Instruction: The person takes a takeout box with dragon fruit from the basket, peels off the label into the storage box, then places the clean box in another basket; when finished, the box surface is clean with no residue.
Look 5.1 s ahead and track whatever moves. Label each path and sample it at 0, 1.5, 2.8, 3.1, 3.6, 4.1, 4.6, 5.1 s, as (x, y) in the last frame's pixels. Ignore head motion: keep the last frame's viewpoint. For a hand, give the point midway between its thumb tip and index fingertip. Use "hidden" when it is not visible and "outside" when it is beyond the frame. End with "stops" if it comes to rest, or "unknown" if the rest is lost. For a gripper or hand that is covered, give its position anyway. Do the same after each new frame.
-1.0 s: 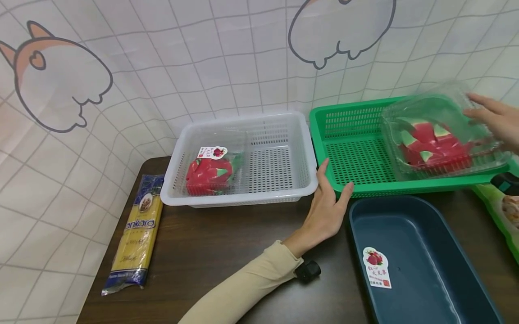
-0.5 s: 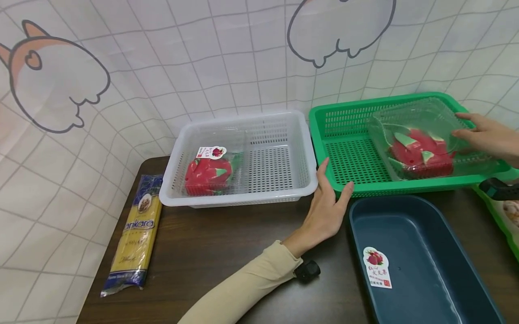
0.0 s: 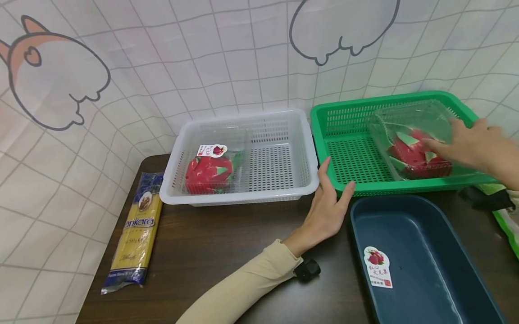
left hand: (337, 167) (336, 167) (212, 201) (176, 183) (182, 181) stops

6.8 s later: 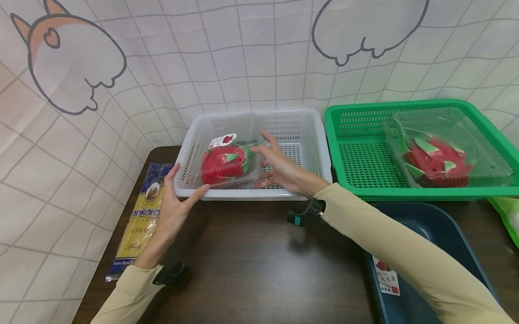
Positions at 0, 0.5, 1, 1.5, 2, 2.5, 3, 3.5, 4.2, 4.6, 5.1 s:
clear takeout box with dragon fruit: (227, 152) (228, 153) (229, 154) (232, 141) (240, 145) (261, 217) (288, 243) (285, 259) (288, 263) (281, 257) (284, 256)
white dragon fruit label: (223, 140) (225, 142) (225, 142) (229, 122) (236, 120) (257, 192) (288, 232) (283, 257) (280, 261) (270, 246) (276, 246)
left hand: (194, 174) (194, 173) (194, 174) (194, 174) (193, 175) (193, 177) (182, 177) (217, 205) (233, 212) (225, 214) (229, 221)
right hand: (256, 140) (251, 145) (252, 145) (261, 131) (283, 127) (308, 171) (331, 194) (319, 208) (317, 206) (334, 196) (328, 222)

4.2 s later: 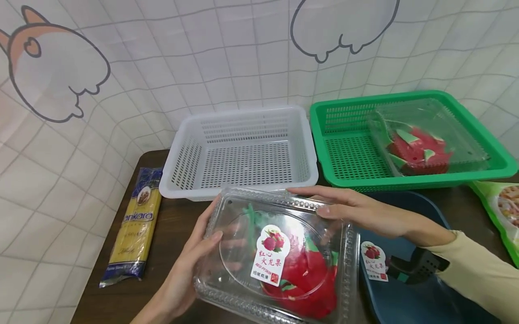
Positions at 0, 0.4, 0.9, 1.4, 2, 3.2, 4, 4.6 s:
clear takeout box with dragon fruit: (277, 257) (271, 251) (274, 250) (274, 245) (275, 239) stops
white dragon fruit label: (270, 255) (261, 241) (267, 241) (268, 234) (270, 229) stops
right hand: (303, 199) (320, 189) (315, 215) (313, 213) (311, 208) (312, 202) (316, 201) (325, 200)

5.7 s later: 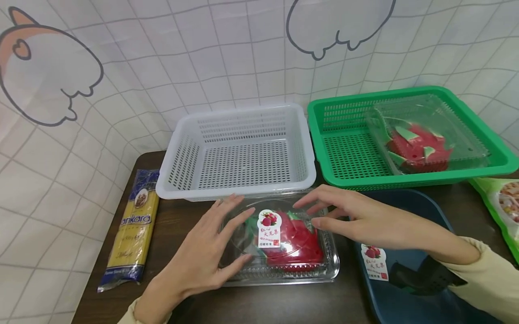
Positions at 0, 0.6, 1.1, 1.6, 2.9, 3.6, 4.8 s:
white dragon fruit label: (269, 229) (269, 229) (269, 229) (269, 229) (269, 232) (269, 233) (273, 242)
right hand: (302, 214) (292, 213) (271, 206) (259, 206) (262, 209) (260, 218) (265, 236)

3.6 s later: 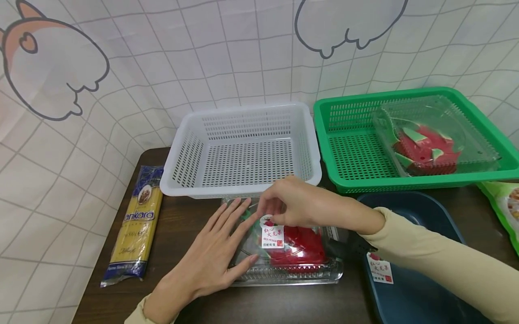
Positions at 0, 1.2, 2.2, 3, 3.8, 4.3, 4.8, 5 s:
white dragon fruit label: (272, 232) (279, 244) (380, 228) (413, 256) (412, 255) (412, 252) (413, 255) (414, 256)
right hand: (264, 217) (270, 236) (385, 213) (398, 241) (394, 238) (390, 233) (393, 240) (395, 252)

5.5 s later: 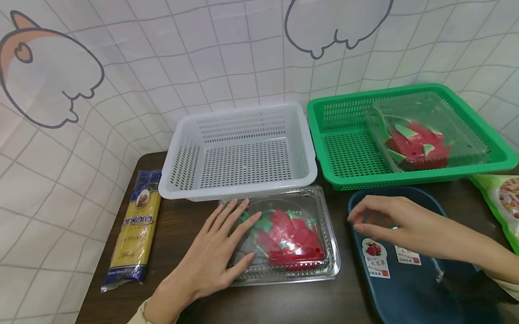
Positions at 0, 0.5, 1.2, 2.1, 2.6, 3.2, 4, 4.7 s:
clear takeout box with dragon fruit: (276, 237) (276, 237) (275, 237) (274, 238) (275, 240) (276, 245) (272, 229) (296, 245)
left hand: (257, 229) (256, 229) (225, 220) (223, 218) (226, 219) (219, 222) (208, 204) (233, 203)
right hand: (349, 224) (317, 212) (318, 216) (322, 217) (321, 220) (323, 222) (332, 191) (324, 210)

